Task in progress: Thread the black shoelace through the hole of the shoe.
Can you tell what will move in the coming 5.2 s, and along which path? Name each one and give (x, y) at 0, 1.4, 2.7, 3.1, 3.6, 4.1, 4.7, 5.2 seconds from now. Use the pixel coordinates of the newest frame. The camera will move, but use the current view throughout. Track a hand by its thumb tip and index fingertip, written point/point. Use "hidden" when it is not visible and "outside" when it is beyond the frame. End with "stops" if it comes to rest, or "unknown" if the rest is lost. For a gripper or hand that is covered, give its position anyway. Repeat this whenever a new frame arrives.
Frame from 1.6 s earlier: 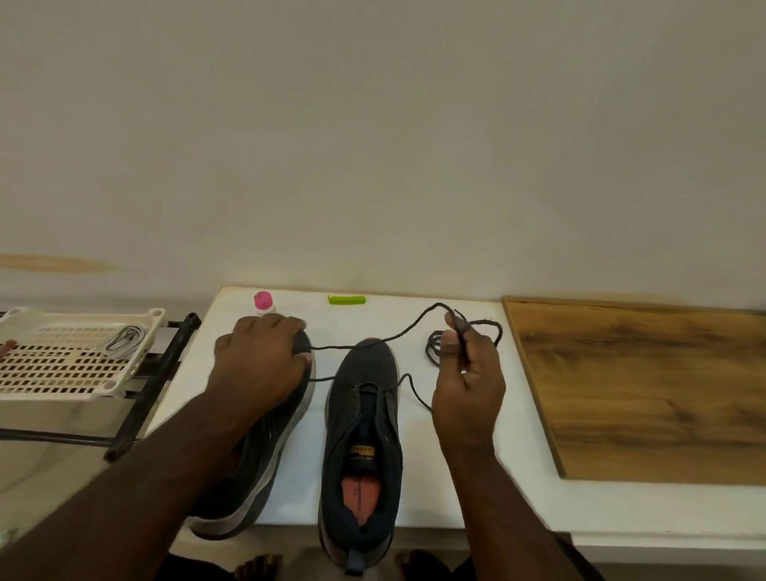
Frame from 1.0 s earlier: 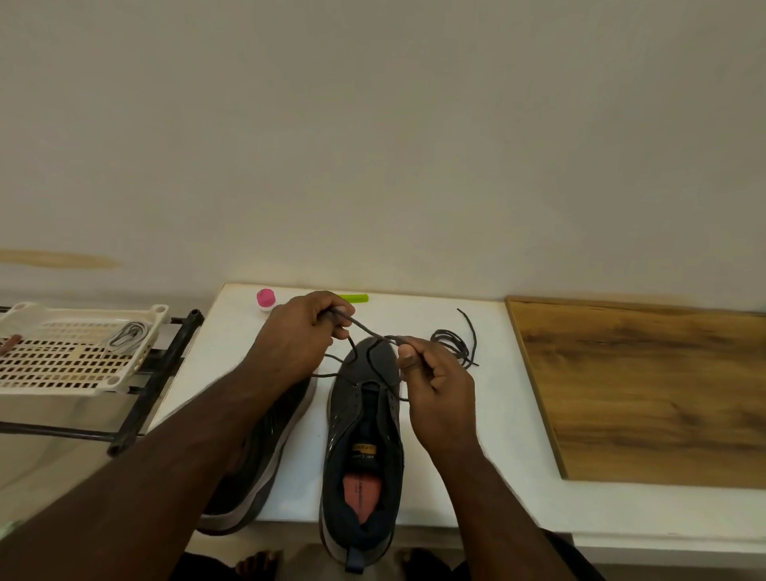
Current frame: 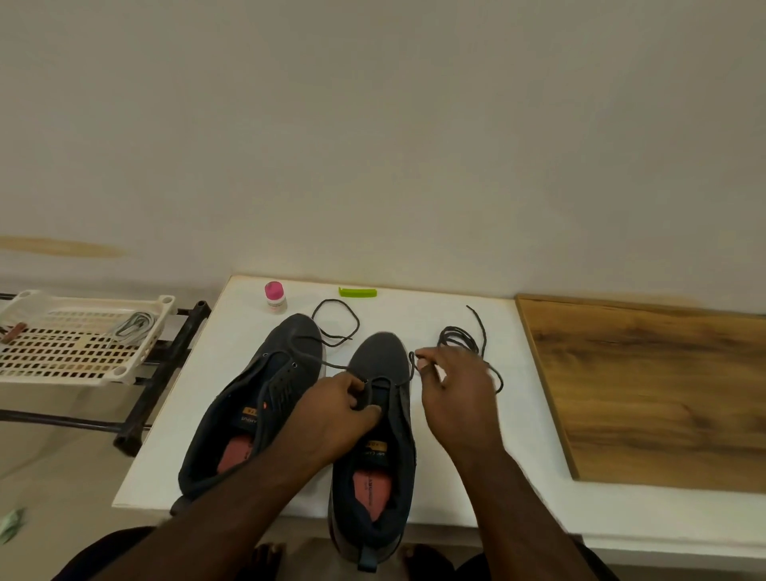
black shoelace: (410, 359) (415, 363) (416, 363) (417, 363) (416, 364) (417, 363) (415, 361) (382, 386)
left hand: (377, 405)/(365, 385) (346, 401)/(358, 396) (343, 406)/(361, 400) (344, 404)/(361, 397) (346, 404)/(363, 396) (347, 387)/(363, 391) (357, 385)/(358, 394) (354, 385)/(357, 396)
right hand: (420, 364)/(412, 353) (376, 391)/(372, 395) (378, 392)/(370, 394) (379, 393)/(370, 396) (381, 395)/(373, 394) (381, 393)/(378, 391) (381, 387)/(378, 375) (355, 417)/(357, 414)

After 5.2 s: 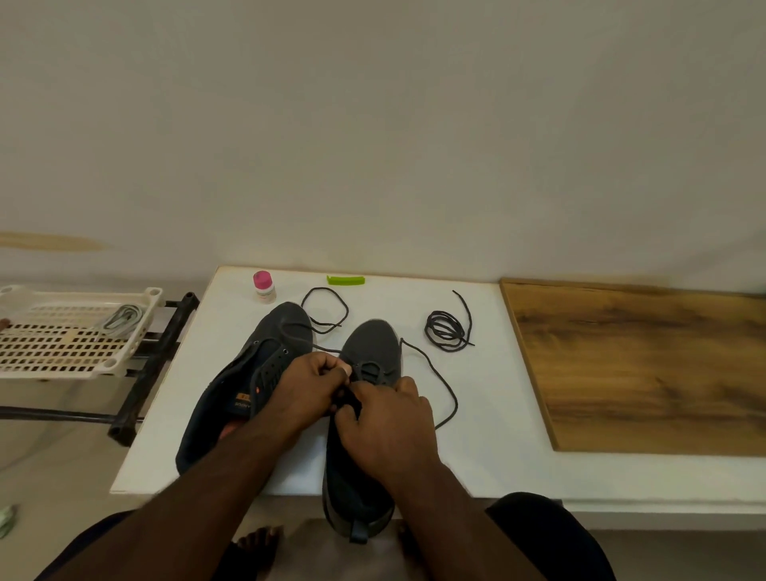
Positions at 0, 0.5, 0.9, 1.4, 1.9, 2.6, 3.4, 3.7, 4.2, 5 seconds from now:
black shoelace: (371, 368) (368, 364) (366, 363) (357, 366) (363, 366) (359, 366) (353, 365) (356, 359) (363, 365) (366, 366)
left hand: (344, 368)/(347, 378) (305, 338)/(315, 345) (339, 374)/(349, 366) (276, 320)/(294, 325) (336, 357)/(333, 376) (343, 373)/(344, 385) (344, 376)/(344, 380) (328, 365)/(321, 378) (354, 373)/(350, 378) (334, 359)/(342, 354)
right hand: (346, 397)/(348, 395) (346, 387)/(345, 380) (349, 386)/(344, 384) (352, 388)/(345, 379) (354, 382)/(347, 379) (352, 383)/(347, 379) (356, 382)/(359, 377) (362, 381)/(362, 376) (383, 369)/(385, 365) (377, 381)/(395, 361)

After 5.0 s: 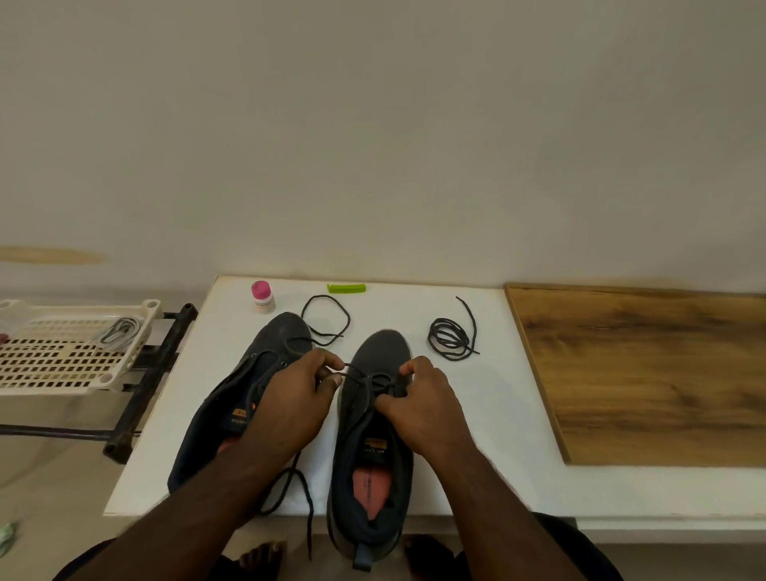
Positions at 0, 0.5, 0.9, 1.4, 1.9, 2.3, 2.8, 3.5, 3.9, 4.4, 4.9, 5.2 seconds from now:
left hand: (334, 372)/(342, 367) (305, 345)/(330, 333) (322, 326)/(333, 318) (330, 314)/(334, 312) (335, 345)/(349, 344) (353, 379)/(357, 377) (345, 363)/(339, 378) (348, 371)/(349, 377) (348, 369)/(347, 379) (352, 369)/(350, 380) (349, 366)/(340, 385) (351, 375)/(351, 383)
right hand: (378, 395)/(397, 373) (395, 376)/(402, 365) (419, 375)/(414, 359) (415, 375)/(413, 359) (398, 375)/(400, 370) (387, 380)/(393, 368) (396, 378)/(396, 368) (383, 383)/(379, 365) (388, 380)/(383, 365) (384, 382)/(383, 364) (383, 384)/(387, 366) (382, 389)/(398, 386)

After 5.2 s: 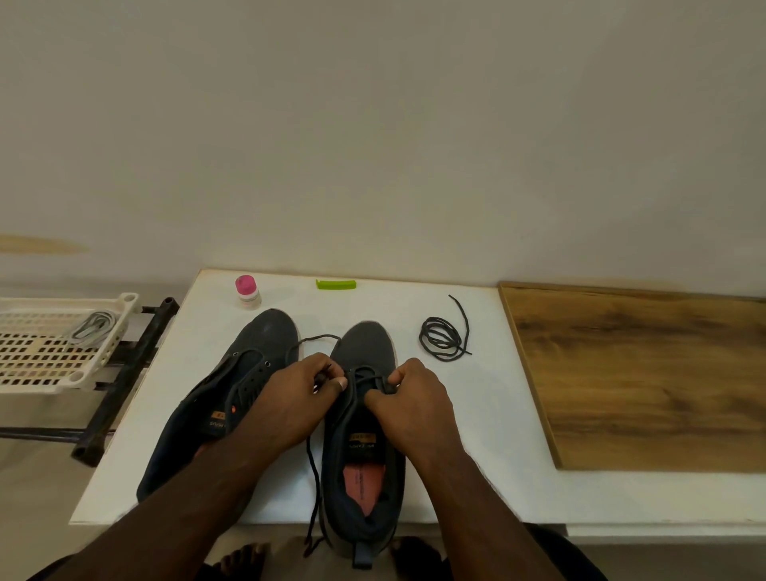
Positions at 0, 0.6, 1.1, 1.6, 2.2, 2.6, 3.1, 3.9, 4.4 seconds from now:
black shoelace: (359, 375) (351, 368) (361, 368) (377, 374) (376, 378) (375, 378) (374, 377) (374, 373) (365, 373)
left hand: (339, 377)/(339, 385) (308, 337)/(326, 355) (343, 356)/(365, 343) (372, 373)/(373, 381) (370, 380)/(376, 383) (368, 375)/(373, 376) (362, 372)/(367, 375) (366, 376)/(374, 374) (367, 411)/(378, 388)
right hand: (371, 392)/(388, 389) (372, 388)/(386, 389) (382, 384)/(381, 389) (389, 388)/(383, 387) (388, 383)/(382, 383) (397, 384)/(385, 386) (392, 377)/(380, 382) (383, 375)/(379, 378) (403, 349)/(399, 353)

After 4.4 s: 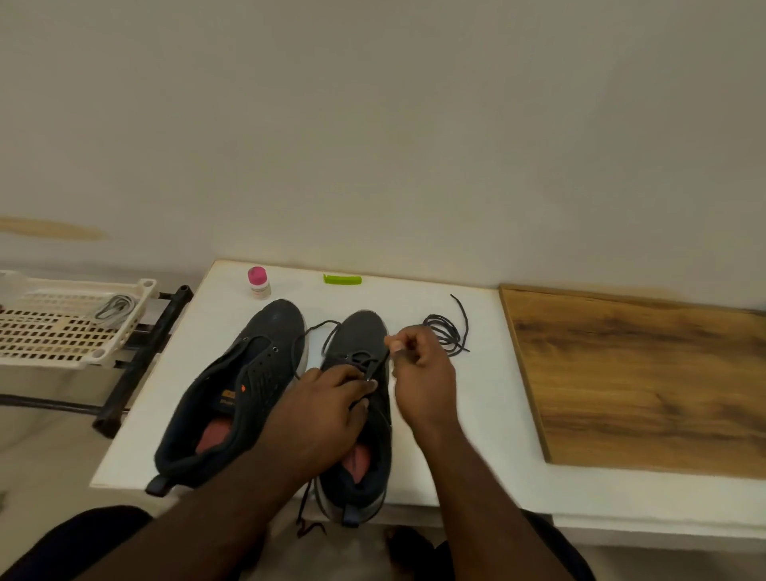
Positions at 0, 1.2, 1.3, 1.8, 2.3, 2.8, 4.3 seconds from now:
right hand: (401, 339)/(396, 342) (384, 350)/(376, 346) (392, 338)/(385, 333) (403, 327)/(397, 327) (371, 358)/(377, 335) (408, 327)/(406, 316) (417, 334)/(400, 341)

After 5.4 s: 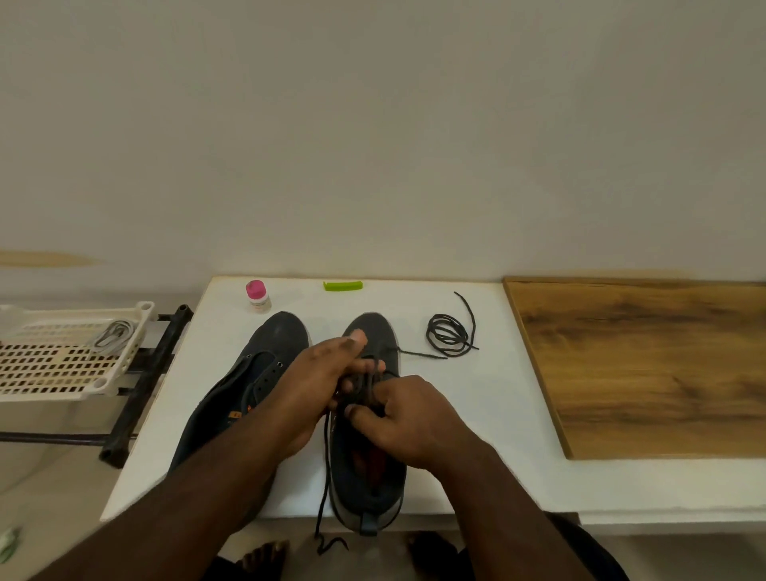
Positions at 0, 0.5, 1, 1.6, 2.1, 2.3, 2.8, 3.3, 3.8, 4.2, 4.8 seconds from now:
left hand: (361, 336)/(373, 339) (436, 420)/(436, 408) (365, 407)/(356, 369) (346, 386)/(354, 368) (355, 382)/(356, 340) (351, 375)/(356, 377) (361, 379)/(356, 375) (349, 385)/(352, 382) (338, 384)/(353, 382) (341, 383)/(352, 385) (340, 375)/(349, 384)
right hand: (348, 405)/(371, 425) (436, 330)/(433, 320) (399, 372)/(388, 370) (414, 346)/(415, 371) (397, 395)/(372, 406) (412, 382)/(392, 392) (395, 352)/(384, 340) (379, 358)/(375, 365) (373, 381)/(366, 389) (364, 379)/(362, 390) (367, 381)/(358, 378)

